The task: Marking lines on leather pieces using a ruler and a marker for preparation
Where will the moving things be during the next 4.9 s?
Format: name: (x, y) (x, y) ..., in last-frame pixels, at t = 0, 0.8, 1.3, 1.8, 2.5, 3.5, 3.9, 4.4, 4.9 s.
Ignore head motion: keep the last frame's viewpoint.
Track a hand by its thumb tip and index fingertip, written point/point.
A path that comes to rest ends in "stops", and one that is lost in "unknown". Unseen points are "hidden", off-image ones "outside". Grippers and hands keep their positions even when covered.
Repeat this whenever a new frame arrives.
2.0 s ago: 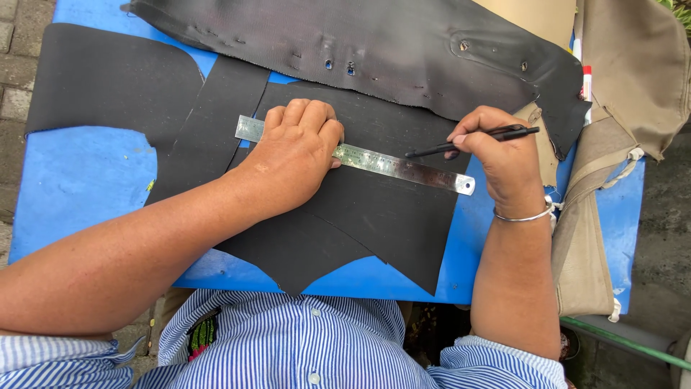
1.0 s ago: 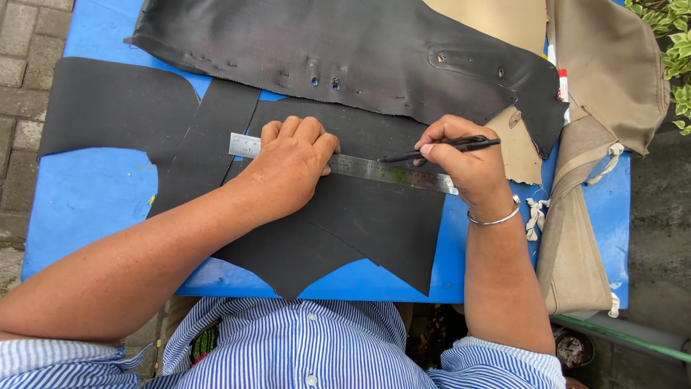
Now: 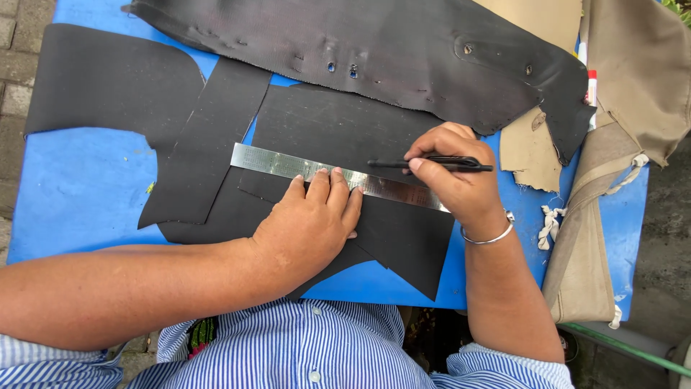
steel ruler: (342, 178) (350, 177) (355, 170) (362, 164) (356, 161) (356, 160) (358, 159) stops
black pen: (430, 165) (365, 146) (370, 146) (394, 140) (426, 140) (428, 147) (424, 144) (426, 149) (474, 141)
left hand: (349, 231)/(355, 192) (344, 226)/(355, 194) (355, 230)/(358, 173) (362, 224)/(365, 168) (362, 223)/(363, 169) stops
right hand: (408, 161)/(409, 159) (342, 143)/(345, 145) (348, 144)/(351, 143) (376, 134)/(377, 137) (408, 136)/(409, 140) (416, 141)/(408, 145) (413, 140)/(404, 142) (413, 145)/(398, 144) (451, 141)/(445, 136)

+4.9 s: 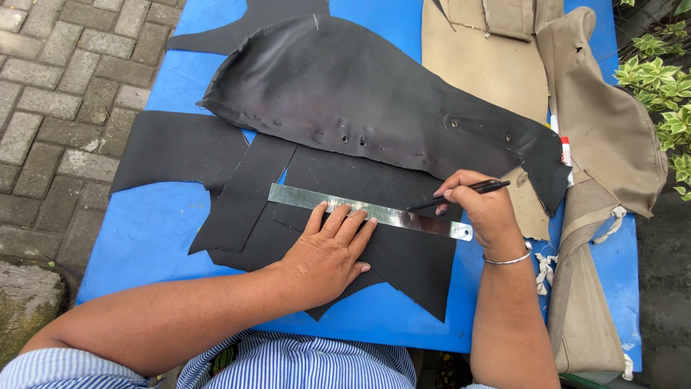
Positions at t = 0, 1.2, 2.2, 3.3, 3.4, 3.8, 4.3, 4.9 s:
black pen: (459, 196) (388, 200) (353, 173) (438, 193) (448, 194) (478, 195) (426, 188) (321, 168)
right hand: (440, 195)/(435, 192) (362, 201)/(360, 190) (329, 182)/(328, 176) (418, 199)/(415, 200) (428, 199)/(428, 204) (466, 201)/(466, 209) (398, 189)/(403, 183) (305, 173)/(304, 166)

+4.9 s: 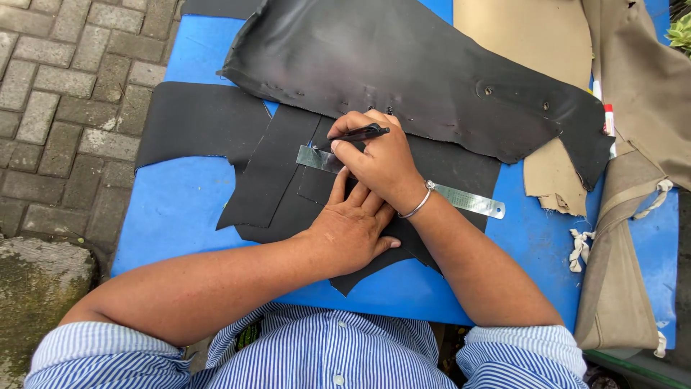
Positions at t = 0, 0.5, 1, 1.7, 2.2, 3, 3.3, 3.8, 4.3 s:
black pen: (351, 138) (374, 140) (398, 154) (422, 166) (442, 161) (480, 160) (496, 160) (507, 155) (370, 150)
right hand: (334, 144)/(333, 137) (360, 148)/(362, 145) (385, 162)/(382, 158) (400, 164)/(393, 160) (420, 162)/(418, 163) (461, 163)/(460, 168) (478, 166)/(479, 173) (483, 161)/(483, 163) (349, 154)/(345, 141)

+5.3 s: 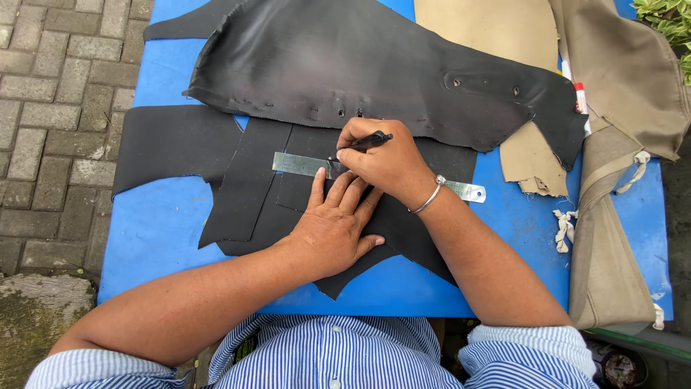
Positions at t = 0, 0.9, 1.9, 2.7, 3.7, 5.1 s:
black pen: (361, 147) (463, 153) (402, 148) (303, 112) (416, 155) (462, 152)
right hand: (342, 151)/(341, 149) (447, 159)/(447, 164) (378, 155)/(378, 143) (293, 130)/(306, 133) (401, 158)/(399, 158) (439, 151)/(439, 143)

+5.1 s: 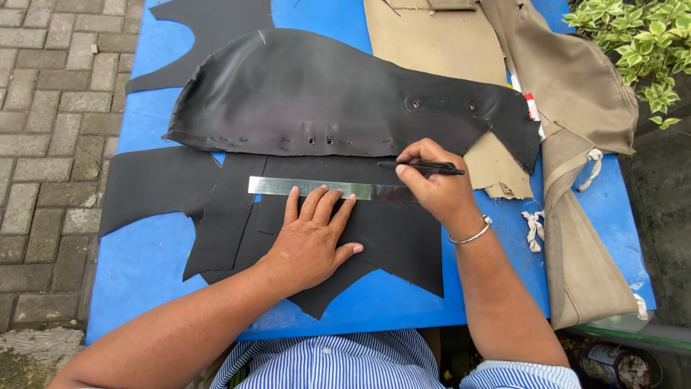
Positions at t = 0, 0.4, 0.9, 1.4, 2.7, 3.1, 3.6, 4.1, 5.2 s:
steel ruler: (351, 190) (348, 192) (345, 191) (348, 192) (349, 192) (347, 196) (341, 196) (336, 199) (342, 197)
black pen: (421, 168) (316, 171) (334, 165) (398, 169) (415, 169) (425, 166) (358, 173) (302, 168) (450, 171)
right hand: (400, 168)/(400, 161) (301, 177)/(298, 169) (316, 172)/(314, 169) (382, 174)/(382, 175) (401, 174)/(398, 174) (416, 172)/(417, 178) (334, 177)/(334, 171) (283, 176)/(282, 170) (434, 180)/(430, 183)

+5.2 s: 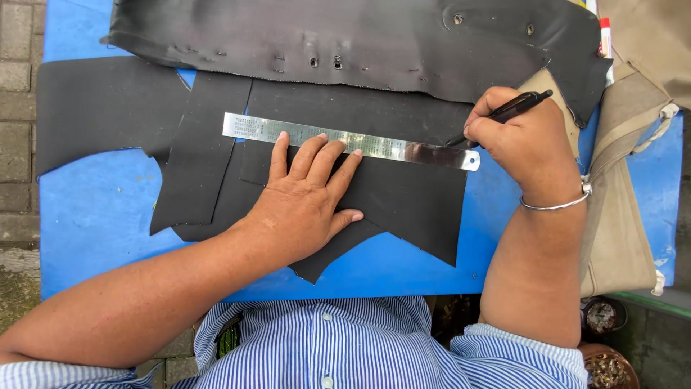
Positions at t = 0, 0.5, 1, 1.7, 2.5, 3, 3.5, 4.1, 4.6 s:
steel ruler: (351, 143) (355, 147) (346, 154) (342, 154) (353, 154) (350, 157) (345, 158) (342, 165) (330, 164)
black pen: (498, 119) (490, 121) (360, 141) (331, 132) (458, 144) (491, 142) (491, 133) (378, 138) (312, 134)
left hand: (362, 216)/(357, 152) (363, 217)/(358, 156) (361, 225)/(354, 161) (356, 224)/(352, 163) (359, 227)/(356, 167) (360, 225)/(357, 167) (361, 228)/(350, 164) (351, 230)/(346, 175) (346, 228)/(345, 178)
right hand: (475, 130)/(467, 133) (456, 123)/(455, 125) (330, 143)/(328, 137) (305, 131)/(307, 129) (436, 146)/(433, 147) (475, 151)/(466, 152) (468, 140)/(463, 142) (346, 130)/(348, 126) (284, 136)/(284, 130)

